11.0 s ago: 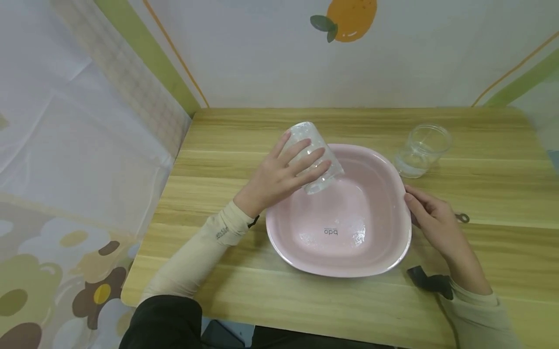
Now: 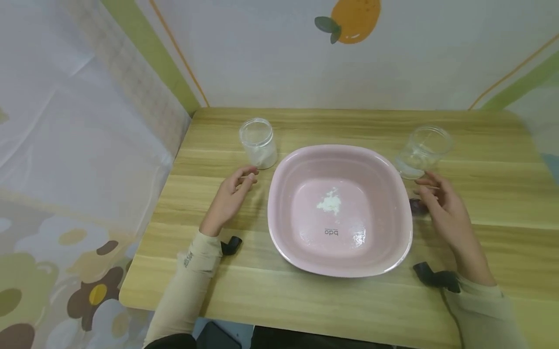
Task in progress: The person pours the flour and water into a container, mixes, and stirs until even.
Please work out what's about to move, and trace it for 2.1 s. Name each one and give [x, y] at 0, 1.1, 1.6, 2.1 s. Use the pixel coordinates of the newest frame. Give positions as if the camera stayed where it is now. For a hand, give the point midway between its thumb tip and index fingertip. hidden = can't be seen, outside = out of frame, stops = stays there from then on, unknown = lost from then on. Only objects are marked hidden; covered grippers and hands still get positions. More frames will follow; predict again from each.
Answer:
left hand: [251, 171] [272, 181] stops
right hand: [419, 180] [430, 157] [427, 151] [421, 150]

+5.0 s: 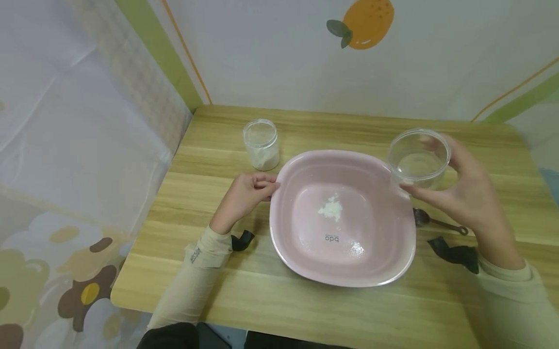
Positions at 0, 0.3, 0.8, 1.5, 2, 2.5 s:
clear water jar: [418, 163] [408, 163] [401, 165] [392, 166] [388, 166] [387, 167]
right hand: [411, 168] [403, 169] [397, 169] [390, 168] stops

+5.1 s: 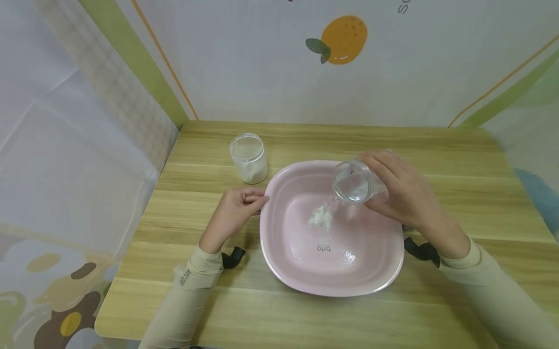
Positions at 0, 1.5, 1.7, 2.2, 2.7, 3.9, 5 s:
clear water jar: [360, 182] [359, 178] [359, 178] [359, 179] [364, 174] [396, 161] [427, 149]
right hand: [358, 179] [358, 175] [358, 173] [357, 174] [359, 175] [391, 163] [422, 148]

